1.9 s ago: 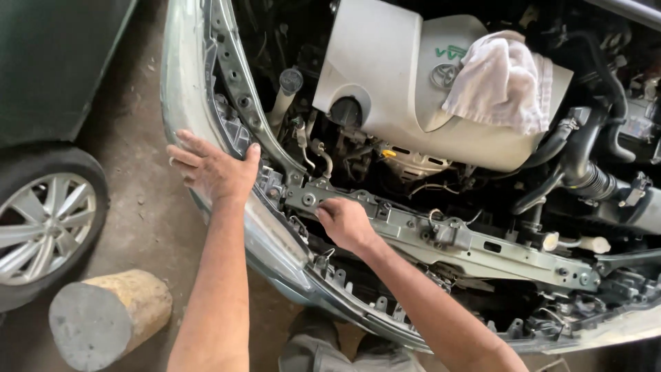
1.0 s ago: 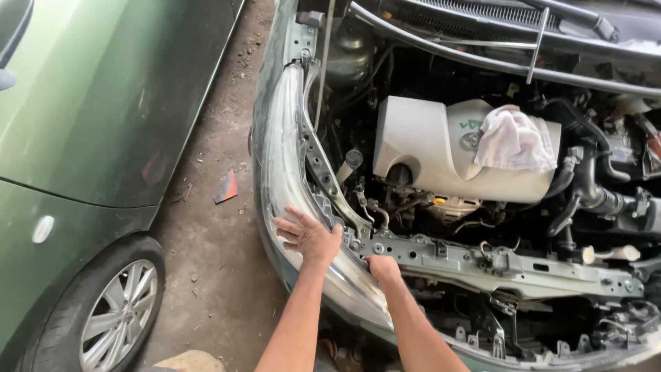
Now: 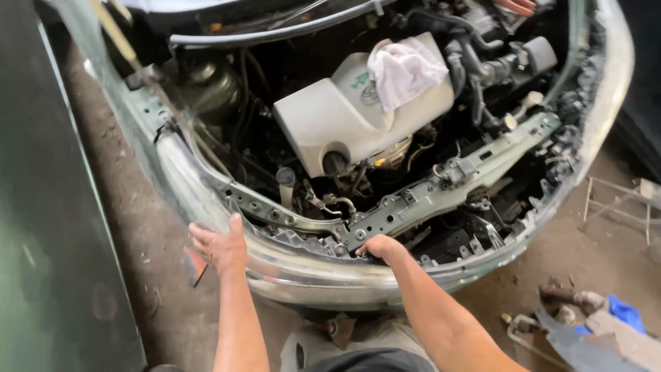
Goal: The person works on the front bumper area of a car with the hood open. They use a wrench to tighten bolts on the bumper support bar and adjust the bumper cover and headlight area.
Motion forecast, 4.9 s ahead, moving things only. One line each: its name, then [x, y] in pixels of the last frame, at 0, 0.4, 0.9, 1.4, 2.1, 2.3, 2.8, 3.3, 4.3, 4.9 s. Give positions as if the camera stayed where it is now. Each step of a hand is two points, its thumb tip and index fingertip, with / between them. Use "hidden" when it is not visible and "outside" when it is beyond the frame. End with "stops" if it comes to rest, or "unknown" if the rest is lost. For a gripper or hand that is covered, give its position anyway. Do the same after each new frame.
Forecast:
left hand: [236, 218]/[188, 227] [229, 208]/[186, 226] [228, 207]/[186, 227] [227, 205]/[187, 227] [230, 207]/[188, 227] [226, 206]/[181, 227] [229, 208]/[183, 227] [232, 208]/[187, 226] [361, 218]/[359, 241] [372, 220]/[355, 244]
right hand: [357, 255]/[363, 253] [354, 256]/[358, 260] [354, 256]/[359, 264] [353, 258]/[359, 261] [362, 251]/[360, 258] [358, 255]/[358, 261] [355, 256]/[359, 258] [356, 257]/[355, 258] [359, 262]/[357, 270] [366, 252]/[371, 262]

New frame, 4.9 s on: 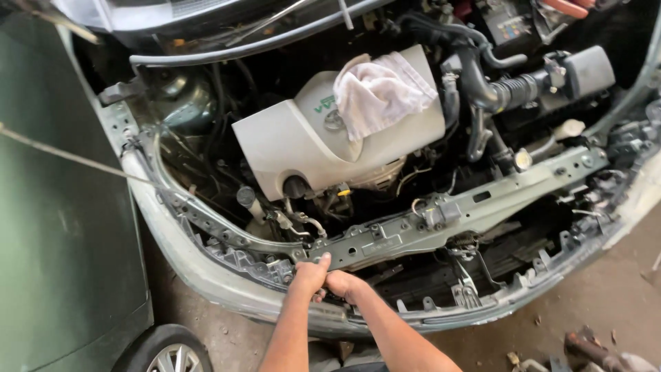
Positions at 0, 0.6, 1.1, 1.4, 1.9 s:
left hand: [326, 253]/[310, 272] [332, 259]/[290, 264] [324, 250]/[311, 268] stops
right hand: [315, 285]/[316, 296] [318, 279]/[315, 291] [317, 279]/[323, 289] stops

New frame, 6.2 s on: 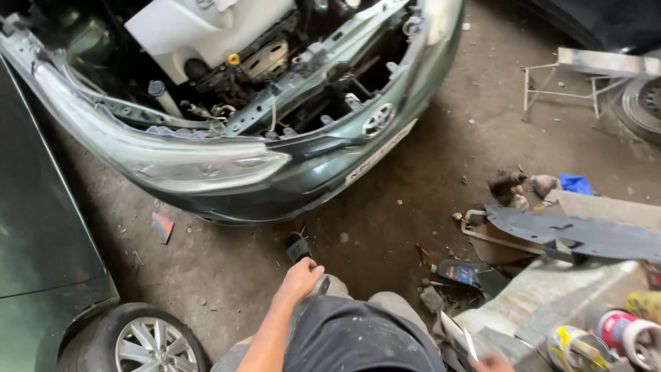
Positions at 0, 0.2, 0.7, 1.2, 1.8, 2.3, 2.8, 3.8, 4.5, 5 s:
small silver wrench: [470, 346] [376, 238] [253, 127] [247, 125] [238, 135] [236, 138] [241, 138] [230, 132] [231, 134] [243, 136]
left hand: [321, 268]/[314, 267] [268, 230]/[265, 230] [126, 122]/[85, 130] [141, 128]/[84, 130] [141, 128]/[85, 129] [140, 127]/[87, 130] [141, 124]/[86, 129] [139, 124]/[85, 129] [140, 121]/[79, 126] [104, 122]/[75, 132]
right hand: [473, 359]/[473, 351] [384, 251]/[382, 243] [261, 130]/[261, 130] [254, 120]/[260, 121] [247, 133]/[248, 134] [245, 134]/[239, 135] [253, 134]/[254, 132] [237, 131]/[240, 129] [239, 130]/[242, 132] [251, 130]/[252, 130]

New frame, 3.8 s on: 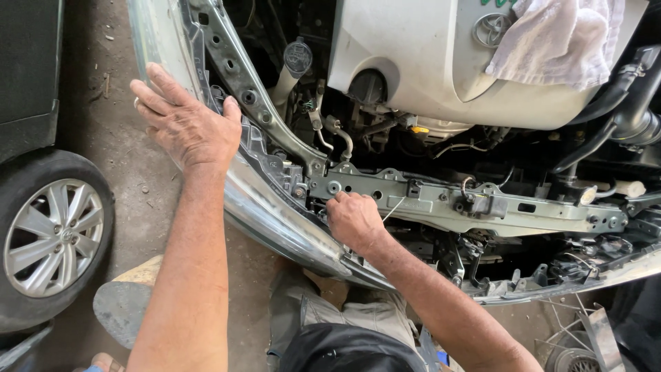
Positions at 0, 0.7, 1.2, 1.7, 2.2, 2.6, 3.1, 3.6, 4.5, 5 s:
left hand: [227, 102]/[144, 66] [233, 106]/[139, 65] [182, 69]/[125, 49] [178, 62]/[131, 52] stops
right hand: [330, 216]/[335, 213] [333, 214]/[334, 213] [344, 217]/[344, 213] [336, 212]/[336, 213] [333, 208]/[336, 209] [330, 205]/[331, 208] [334, 204]/[334, 208] [326, 202]/[330, 207] [325, 200]/[327, 199] [319, 198]/[322, 197]

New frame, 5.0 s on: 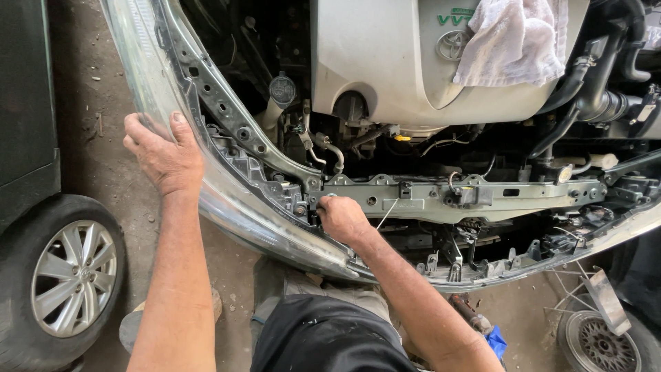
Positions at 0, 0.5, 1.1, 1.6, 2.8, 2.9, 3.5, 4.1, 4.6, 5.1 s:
small silver wrench: [316, 211] [320, 211] [328, 217] [325, 215] [333, 217] [334, 219] [327, 217] [321, 215] [330, 217] [341, 217]
left hand: [179, 113]/[136, 113] [178, 112]/[136, 112] [179, 114]/[136, 115] [178, 114]/[135, 114] [179, 117]/[135, 114] [178, 116]/[136, 113] [179, 114]/[136, 113] [180, 115]/[137, 115] [181, 118]/[139, 116] [338, 206]/[343, 184]
right hand: [319, 212]/[323, 210] [326, 212]/[326, 207] [342, 223]/[340, 218] [337, 222]/[333, 214] [347, 223]/[354, 219] [348, 223]/[353, 217] [338, 222]/[341, 219] [320, 218]/[331, 216] [339, 220]/[350, 223] [350, 219]/[359, 219]

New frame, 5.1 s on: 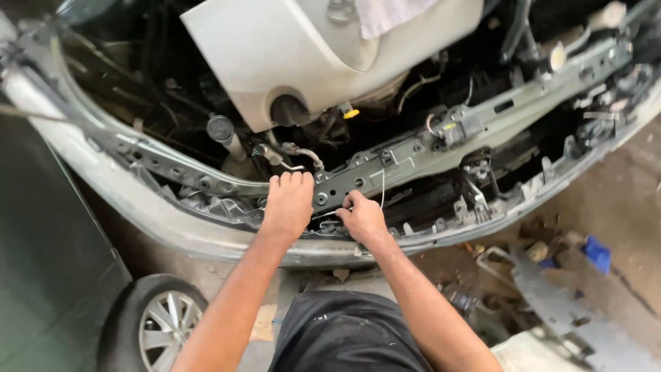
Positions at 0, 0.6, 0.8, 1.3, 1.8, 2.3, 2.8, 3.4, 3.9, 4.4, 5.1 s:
left hand: [313, 207]/[308, 185] [315, 217]/[310, 172] [315, 218]/[310, 171] [311, 219]/[307, 172] [317, 219]/[312, 169] [314, 222]/[311, 170] [315, 219]/[309, 169] [310, 221]/[309, 170] [315, 222]/[313, 170] [311, 225]/[309, 176] [319, 221]/[308, 174]
right hand: [337, 212]/[347, 208] [344, 215]/[349, 208] [352, 218]/[345, 212] [333, 227]/[327, 222] [353, 218]/[345, 212] [350, 220]/[343, 214] [348, 217]/[345, 212] [342, 220]/[340, 216] [341, 222]/[338, 217] [342, 222]/[339, 214] [353, 216]/[350, 210]

